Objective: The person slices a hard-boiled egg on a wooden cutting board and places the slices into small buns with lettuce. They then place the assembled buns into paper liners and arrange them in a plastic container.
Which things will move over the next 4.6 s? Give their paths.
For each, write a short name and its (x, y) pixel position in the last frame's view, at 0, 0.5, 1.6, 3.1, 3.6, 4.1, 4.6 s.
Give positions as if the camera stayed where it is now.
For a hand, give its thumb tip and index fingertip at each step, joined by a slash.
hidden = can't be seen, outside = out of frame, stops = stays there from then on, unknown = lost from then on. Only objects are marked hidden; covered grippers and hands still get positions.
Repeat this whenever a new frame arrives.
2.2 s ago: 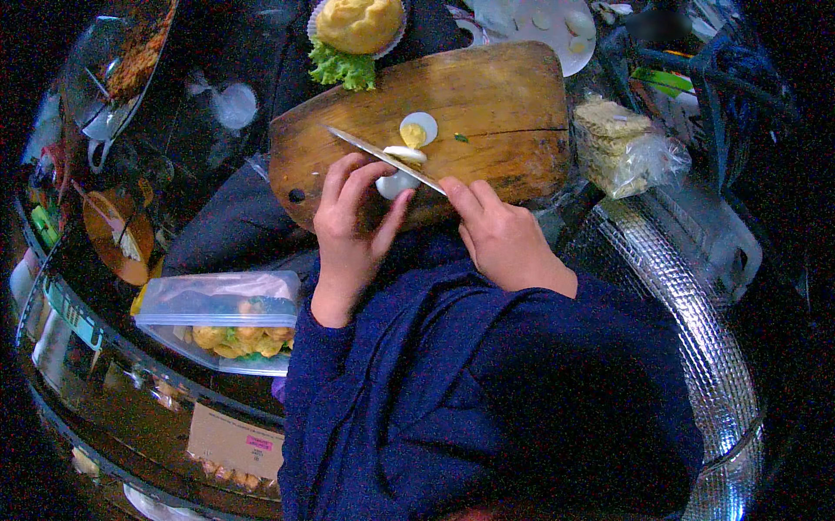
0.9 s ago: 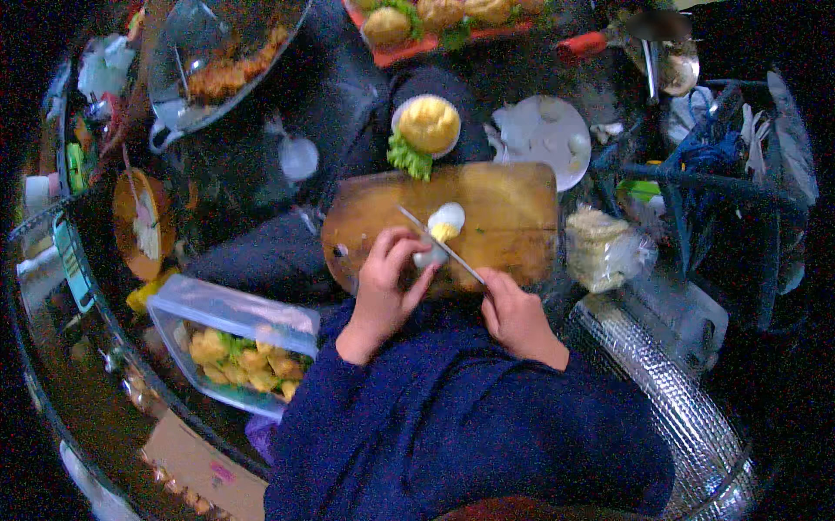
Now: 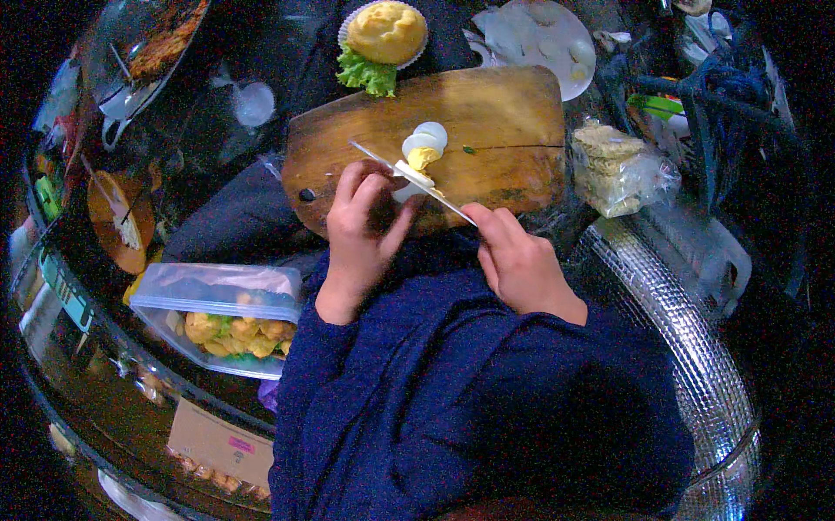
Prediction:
right hand: (478, 249)/(468, 207) (467, 236)/(457, 200) (464, 228)/(457, 198) (476, 246)/(464, 208) (463, 239)/(455, 205) (462, 233)/(455, 206) (472, 233)/(464, 201)

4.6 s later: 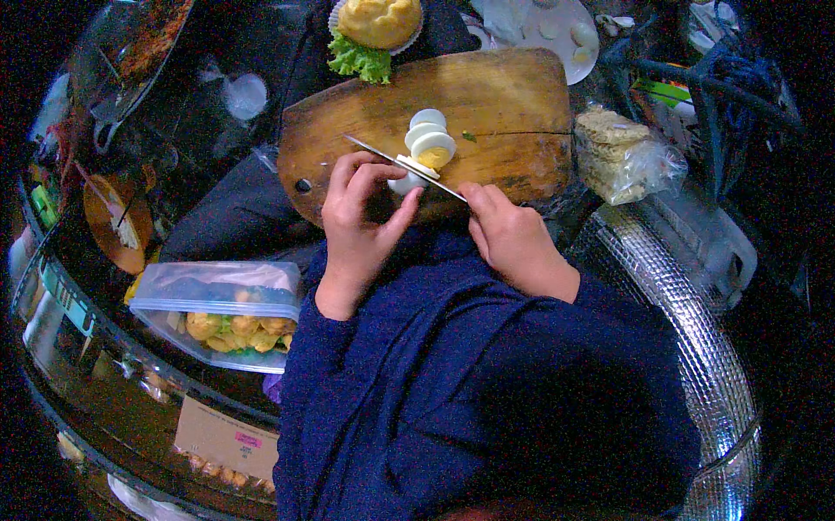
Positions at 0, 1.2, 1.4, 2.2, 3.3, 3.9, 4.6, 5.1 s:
knife with floral blade and white handle: (412, 171) (404, 170) (401, 168) (391, 166) (410, 163) (411, 175) (406, 177) (398, 178)
left hand: (411, 191)/(396, 173) (406, 194)/(391, 179) (406, 195)/(391, 180) (407, 193)/(392, 176) (410, 194)/(394, 175) (411, 196)/(395, 181) (406, 199)/(389, 185) (404, 199)/(385, 186)
right hand: (473, 222)/(465, 189) (469, 231)/(458, 195) (456, 228)/(452, 191) (447, 214)/(443, 190) (470, 211)/(464, 189) (471, 231)/(464, 200) (461, 238)/(456, 198) (460, 233)/(451, 201)

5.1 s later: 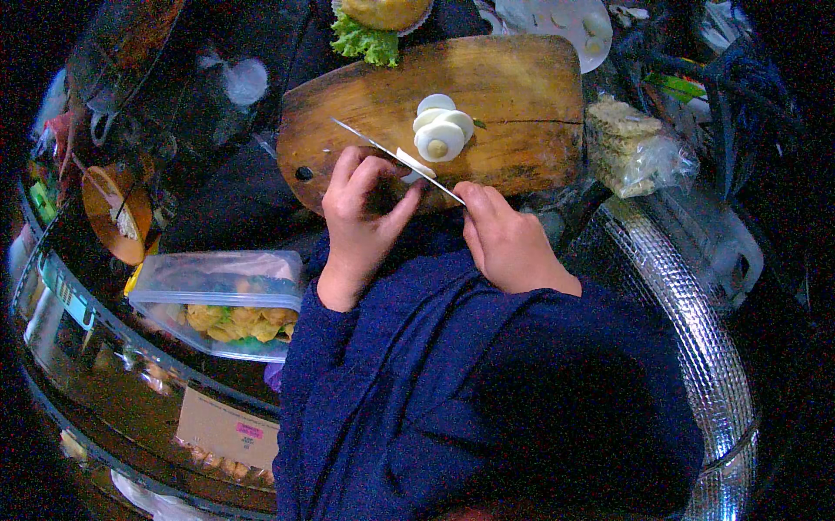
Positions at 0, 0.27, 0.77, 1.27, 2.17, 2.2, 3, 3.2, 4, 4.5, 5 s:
knife with floral blade and white handle: (406, 164) (402, 164) (399, 160) (408, 164) (427, 148) (451, 142) (484, 107) (492, 113) (563, 93) (592, 23) (587, 18)
peeled hard-boiled egg: (411, 175) (410, 174) (409, 175) (408, 172) (384, 171) (382, 169) (375, 149) stops
bun with lettuce in paper liner: (384, 10) (384, 10) (384, 10) (384, 10) (384, 10) (384, 10) (384, 10) (384, 10) (384, 10) outside outside
left hand: (412, 186)/(392, 173) (411, 184)/(393, 172) (410, 184)/(396, 172) (411, 180)/(393, 165) (381, 180)/(372, 153) (379, 180)/(371, 153) (377, 165)/(366, 131) (383, 164)/(365, 126) (378, 205)/(354, 143) (417, 7)/outside (409, 6)/outside
right hand: (469, 222)/(460, 189) (465, 220)/(458, 188) (458, 217)/(453, 183) (469, 214)/(465, 183) (482, 206)/(473, 161) (488, 200)/(483, 153) (518, 166)/(533, 126) (568, 102)/(591, 83) (572, 177)/(611, 151) (577, 79)/(590, 70) (465, 129)/(460, 94)

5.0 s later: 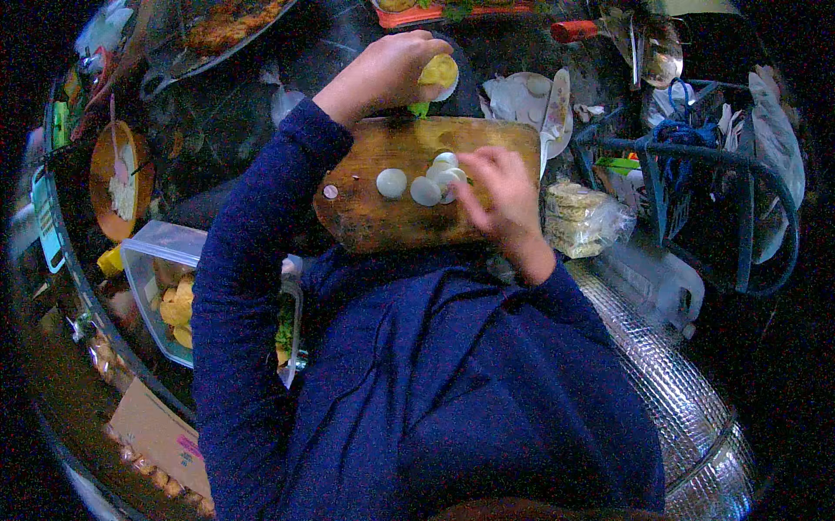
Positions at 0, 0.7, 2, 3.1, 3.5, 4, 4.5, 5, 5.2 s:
round egg slice: (425, 190) (422, 209) (475, 80) (455, 81) (449, 76) (455, 73) (455, 76) hidden hidden
left hand: (438, 87)/(450, 50) (438, 82)/(440, 50) (433, 91)/(456, 61) (436, 53)/(432, 47) (429, 46)/(426, 44) (428, 42)/(426, 43) (433, 53)/(433, 45) (439, 79)/(446, 58) (441, 90)/(465, 45)
right hand: (459, 183)/(461, 156) (438, 215)/(435, 205) (477, 79)/(475, 76) (454, 82)/(452, 78) (452, 77)/(458, 71) (461, 70)/(460, 64) (453, 71)/(463, 61) (457, 65)/(454, 82) (451, 67)/(453, 75)

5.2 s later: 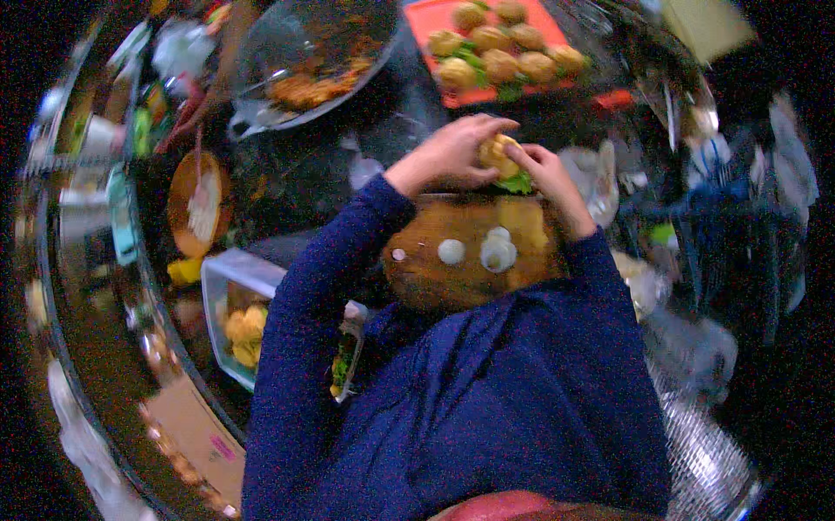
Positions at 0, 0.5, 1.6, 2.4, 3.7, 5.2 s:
bun with lettuce in paper liner: (501, 158) (517, 157) (550, 163) (542, 197) (534, 199) (567, 183)
empty white paper liner: hidden hidden hidden hidden (363, 266) (494, 172)
left hand: (498, 170)/(517, 128) (459, 154)/(470, 117) (424, 177)/(420, 172) (381, 299)/(387, 300) (341, 267)/(337, 262) (477, 151)/(476, 148)
right hand: (507, 147)/(510, 153) (518, 142)/(517, 143) (571, 160)/(562, 149) (555, 191)/(538, 176) (545, 196)/(542, 176) (580, 179)/(577, 163)

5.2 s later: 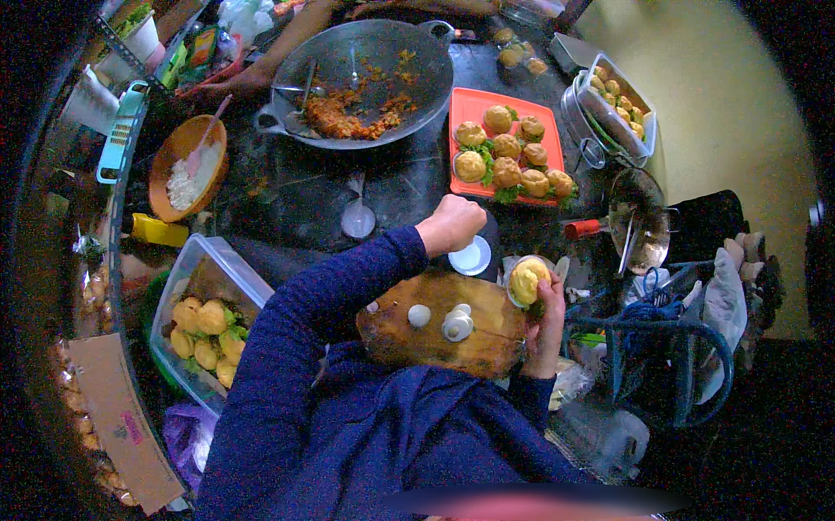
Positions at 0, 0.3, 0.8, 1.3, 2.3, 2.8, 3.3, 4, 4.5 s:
bun with lettuce in paper liner: (528, 281) (521, 281) (499, 304) (473, 250) stops
empty white paper liner: (470, 255) (466, 244) (402, 254) (388, 299) (367, 328) (354, 324) (344, 316) (346, 307) (349, 318)
left hand: (462, 234)/(462, 231) (458, 225)/(453, 220) (386, 236)/(373, 232) (370, 284)/(358, 278) (335, 284)/(367, 276) (341, 295)/(368, 283) (330, 290)/(352, 276) (326, 283)/(354, 266) (344, 310)/(358, 271)
right hand: (542, 280)/(541, 267) (535, 280)/(535, 267) (504, 298)/(511, 288) (475, 242)/(484, 235) (378, 308)/(389, 301) (463, 210)/(467, 193) (505, 187)/(499, 186) (398, 259)/(400, 252) (343, 337)/(345, 318)

